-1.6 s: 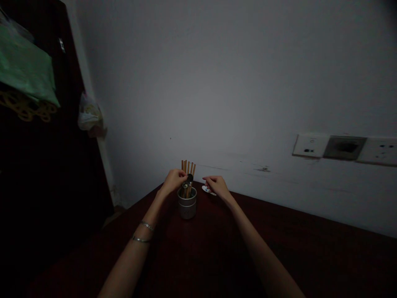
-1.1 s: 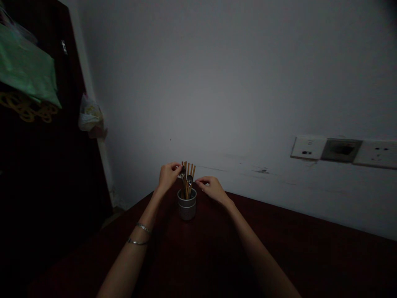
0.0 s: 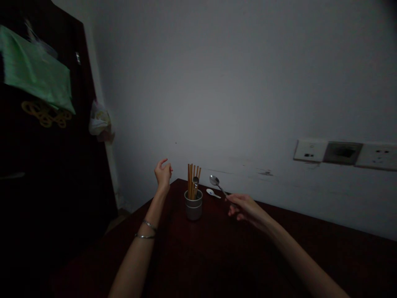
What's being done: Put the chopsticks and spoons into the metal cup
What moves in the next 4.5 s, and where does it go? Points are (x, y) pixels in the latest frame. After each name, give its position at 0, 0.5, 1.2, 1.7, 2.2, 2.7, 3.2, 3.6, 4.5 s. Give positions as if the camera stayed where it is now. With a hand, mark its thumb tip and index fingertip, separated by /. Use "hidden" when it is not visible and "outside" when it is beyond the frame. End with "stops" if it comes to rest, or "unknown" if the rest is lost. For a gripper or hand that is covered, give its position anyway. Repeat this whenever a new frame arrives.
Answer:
large metal spoon: (223, 191) (218, 236) (216, 242) (215, 241) (213, 245) stops
left hand: (170, 165)/(167, 159) (177, 192)/(177, 194) (178, 200)/(180, 200) (180, 201)/(182, 201) (180, 202)/(182, 202) (180, 201)/(181, 201) (163, 185)/(166, 188) (194, 175)/(193, 173) (195, 178)/(195, 179)
right hand: (227, 197)/(225, 202) (219, 240)/(221, 248) (219, 245)/(221, 260) (222, 250)/(224, 257) (224, 229)/(223, 232) (201, 195)/(205, 187) (203, 194)/(203, 190) (211, 194)/(211, 195) (217, 197)/(216, 199)

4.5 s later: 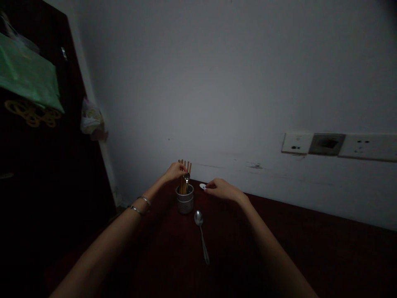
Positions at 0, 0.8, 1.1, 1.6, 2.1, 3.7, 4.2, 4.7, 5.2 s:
long thin metal spoon: (186, 185) (187, 172) (199, 168) (201, 167) (206, 165) (174, 188) (174, 189) (169, 193) (169, 193)
left hand: (187, 173)/(187, 174) (188, 154)/(187, 154) (194, 144)/(192, 145) (196, 143)/(193, 141) (208, 164)/(207, 167) (177, 190)/(173, 194) (176, 190)/(173, 195) unknown
right hand: (205, 191)/(205, 192) (207, 180)/(205, 175) (203, 175)/(200, 170) (201, 178)/(198, 175) (203, 176)/(201, 173) (235, 193)/(233, 195) stops

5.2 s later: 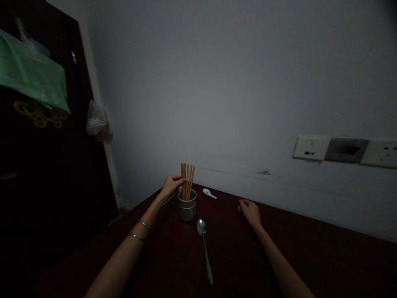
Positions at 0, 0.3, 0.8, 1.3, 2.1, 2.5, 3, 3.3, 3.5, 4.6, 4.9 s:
dark brown wooden chopstick: (183, 179) (183, 179) (180, 178) (170, 160) (194, 219) (199, 239) (213, 241) (225, 235) (223, 236) (220, 229) (220, 229)
light wooden chopstick: (185, 179) (185, 179) (181, 178) (175, 164) (198, 221) (202, 239) (216, 241) (223, 237) (221, 239) (213, 239) (213, 239)
left hand: (187, 178)/(186, 179) (188, 181)/(187, 182) (184, 175)/(183, 179) (175, 156)/(175, 160) (205, 195)/(204, 203) (205, 206)/(204, 212) (200, 222)/(199, 230) (189, 222)/(189, 234) (190, 224)/(188, 237) (176, 193)/(176, 200) (175, 185)/(175, 184)
right hand: (241, 201)/(238, 204) (241, 202)/(238, 203) (241, 202)/(238, 203) (247, 199)/(243, 201) (199, 225)/(200, 222) (195, 235)/(197, 239) (210, 233)/(213, 239) (223, 231)/(226, 237) (221, 232)/(225, 238) (233, 220)/(235, 228) (236, 226)/(235, 228)

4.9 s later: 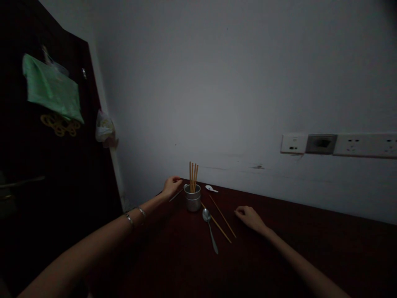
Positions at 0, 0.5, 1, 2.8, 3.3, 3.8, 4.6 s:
light wooden chopstick: hidden hidden hidden (187, 255) (179, 247) stops
left hand: (182, 181)/(181, 180) (194, 179)/(190, 174) (195, 180)/(193, 180) unknown
right hand: (236, 212)/(235, 215) (238, 213)/(236, 217) (239, 214)/(236, 217) (186, 254)/(184, 249) (181, 243)/(181, 223) (211, 220)/(207, 213) (235, 213)/(230, 212)

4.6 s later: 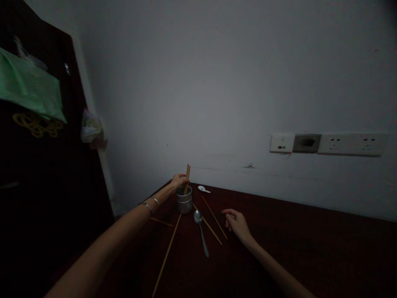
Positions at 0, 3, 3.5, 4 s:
right hand: (226, 214)/(222, 213) (212, 201)/(212, 201) (217, 202)/(218, 203) (222, 199)/(223, 201)

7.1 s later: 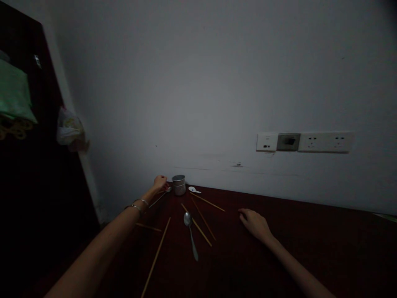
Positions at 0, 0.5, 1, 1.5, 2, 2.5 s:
left hand: (166, 179)/(168, 178) (187, 180)/(189, 176) (247, 233)/(242, 219) (249, 234)/(243, 222) stops
right hand: (242, 215)/(239, 212) (249, 217)/(245, 212) (293, 247)/(291, 233) (297, 256)/(293, 241) (299, 258)/(293, 244) (298, 258)/(293, 246)

